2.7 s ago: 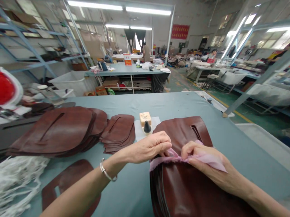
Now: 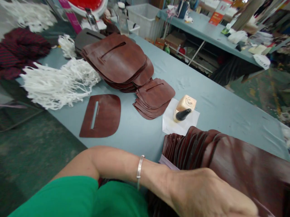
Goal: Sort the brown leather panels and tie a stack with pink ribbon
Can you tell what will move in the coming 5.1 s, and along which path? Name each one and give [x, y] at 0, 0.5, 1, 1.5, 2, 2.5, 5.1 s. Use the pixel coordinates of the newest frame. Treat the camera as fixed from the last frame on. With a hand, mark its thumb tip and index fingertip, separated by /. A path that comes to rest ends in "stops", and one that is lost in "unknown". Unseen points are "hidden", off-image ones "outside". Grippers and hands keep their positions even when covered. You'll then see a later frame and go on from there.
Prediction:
pink ribbon: [169, 164] outside outside outside [240, 212] [235, 214] outside
left hand: outside/[219, 216] outside outside outside outside outside [222, 207]/[242, 206]

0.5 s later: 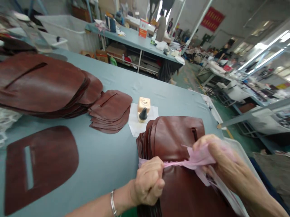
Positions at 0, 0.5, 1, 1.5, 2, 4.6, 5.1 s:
pink ribbon: [186, 162] [189, 166] [172, 175] [171, 160] [170, 163] [201, 164] [205, 168]
left hand: [161, 186]/[156, 191] [160, 187]/[159, 193] [160, 190]/[160, 197] [160, 194]/[161, 201] [159, 184]/[159, 199] [172, 165]/[179, 156] [182, 167]/[180, 166]
right hand: [207, 147]/[195, 145] [198, 188]/[200, 184] [180, 169]/[174, 177] [172, 171]/[179, 161] [174, 168]/[176, 176] unknown

